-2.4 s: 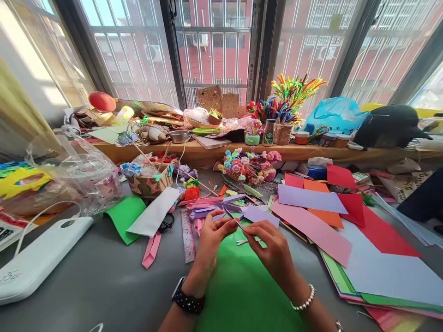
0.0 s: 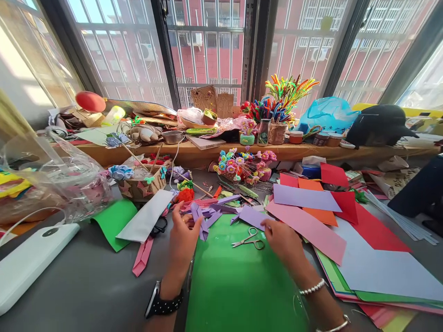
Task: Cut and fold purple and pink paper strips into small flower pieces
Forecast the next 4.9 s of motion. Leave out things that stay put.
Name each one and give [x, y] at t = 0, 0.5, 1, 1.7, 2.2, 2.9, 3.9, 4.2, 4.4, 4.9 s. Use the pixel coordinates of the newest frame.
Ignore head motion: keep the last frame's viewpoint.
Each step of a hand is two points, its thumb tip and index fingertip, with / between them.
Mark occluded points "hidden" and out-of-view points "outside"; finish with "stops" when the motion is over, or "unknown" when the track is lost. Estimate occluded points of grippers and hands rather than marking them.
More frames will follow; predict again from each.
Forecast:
folded purple paper petal: [198, 219] [194, 215] [191, 233] stops
purple rectangular paper strip: [255, 218] [255, 217] [257, 214] [225, 224] [223, 233] [236, 262] [238, 250] [239, 242] stops
left hand: [203, 217]/[185, 203] [199, 215]/[179, 200] [215, 219]/[213, 209] [232, 228]/[231, 214] [232, 225]/[231, 224] [249, 258]/[248, 263] [247, 244]/[247, 248] [246, 242]/[245, 251] stops
right hand: [269, 224]/[262, 218] [264, 232]/[261, 227] [270, 226]/[264, 224] [241, 237]/[237, 221] [239, 238]/[239, 240] [238, 236]/[239, 242] [248, 225]/[248, 235] [252, 221]/[252, 232] [252, 221]/[254, 234] [247, 226]/[250, 237]

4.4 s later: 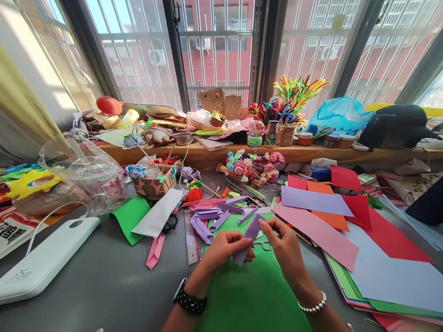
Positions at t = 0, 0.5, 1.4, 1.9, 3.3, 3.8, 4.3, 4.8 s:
purple rectangular paper strip: [248, 239] [249, 238] [253, 245] [254, 248] [259, 253] [247, 235] [248, 235] [245, 230]
left hand: [254, 240]/[252, 252] [254, 240]/[253, 250] [257, 239]/[262, 236] [258, 241]/[263, 238] [260, 242]/[257, 247] [246, 229]/[246, 232] [246, 229]/[247, 231] [242, 225]/[242, 229]
right hand: [261, 221]/[263, 234] [256, 226]/[258, 238] [255, 225]/[259, 232] [257, 223]/[255, 231] [256, 225]/[257, 232] [247, 234]/[243, 236] [248, 234]/[248, 244] [249, 232]/[248, 239]

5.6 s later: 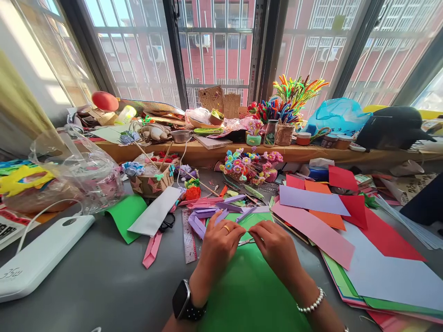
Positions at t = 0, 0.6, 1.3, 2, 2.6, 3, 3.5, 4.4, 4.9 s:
purple rectangular paper strip: [246, 231] [245, 234] [244, 226] [242, 230] [249, 238] [245, 230] [249, 222] stops
left hand: [241, 230]/[246, 231] [241, 230]/[244, 233] [223, 219]/[227, 220] [242, 227]/[243, 228] [245, 232]/[244, 233] [237, 229]/[243, 230] [231, 225]/[236, 224] [233, 228]/[238, 228] [228, 225]/[234, 220]
right hand: [251, 229]/[250, 235] [249, 231]/[248, 237] [260, 226]/[257, 231] [250, 229]/[248, 235] [250, 231]/[249, 237] [252, 230]/[249, 234] [266, 219]/[264, 221] [264, 221]/[260, 218] [258, 225]/[254, 229]

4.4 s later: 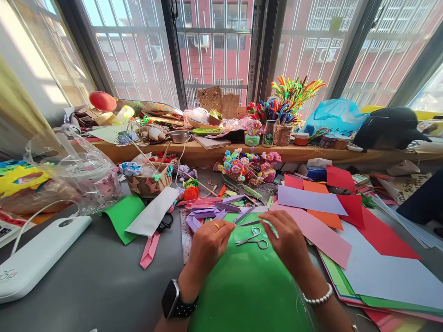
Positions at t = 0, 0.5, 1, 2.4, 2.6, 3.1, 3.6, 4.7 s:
purple rectangular paper strip: [248, 223] [246, 224] [250, 223] [243, 218] [249, 224] [242, 224] [250, 229] [245, 247]
left hand: [231, 229]/[236, 228] [227, 225]/[232, 220] [232, 229]/[237, 227] [232, 221]/[235, 220] [238, 225]/[241, 221] [249, 237]/[246, 221] [248, 232]/[249, 222] [241, 225]/[238, 238]
right hand: [262, 221]/[258, 218] [257, 225]/[253, 229] [271, 215]/[267, 218] [258, 222]/[253, 220] [254, 222]/[253, 233] [249, 225]/[250, 233] [258, 219]/[256, 219] [254, 233]/[245, 227]

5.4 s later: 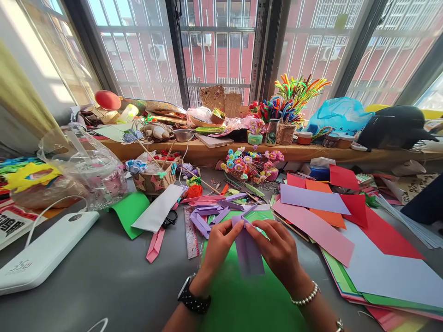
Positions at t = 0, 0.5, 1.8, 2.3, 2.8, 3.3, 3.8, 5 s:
purple rectangular paper strip: [248, 247] [249, 252] [244, 252] [243, 257] [244, 259] [241, 263] [243, 212] [247, 210]
left hand: [244, 223]/[244, 234] [250, 229]/[246, 242] [252, 231]/[250, 240] [253, 236]/[250, 244] [254, 237]/[249, 245] [255, 242]/[249, 251] [250, 227]/[249, 228] [247, 226]/[242, 217]
right hand: [255, 233]/[246, 226] [255, 223]/[252, 227] [253, 227]/[258, 241] [254, 231]/[261, 243] [252, 230]/[258, 243] [249, 234]/[256, 244] [259, 217]/[262, 224] [255, 229]/[247, 229]

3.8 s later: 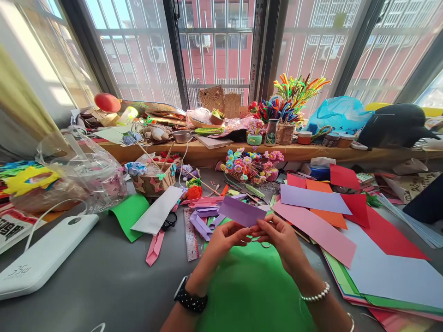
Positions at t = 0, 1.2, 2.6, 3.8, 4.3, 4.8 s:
purple rectangular paper strip: [242, 213] [247, 211] [251, 210] [246, 210] [250, 213] [251, 213]
left hand: [250, 228]/[248, 228] [246, 227]/[242, 218] [252, 234]/[240, 213] [252, 231]/[238, 213] [253, 238]/[240, 216] [253, 239]/[242, 215]
right hand: [259, 218]/[262, 225] [255, 230]/[247, 230] [250, 228]/[250, 234] [252, 223]/[252, 235] [249, 228]/[246, 233] [251, 225]/[244, 231]

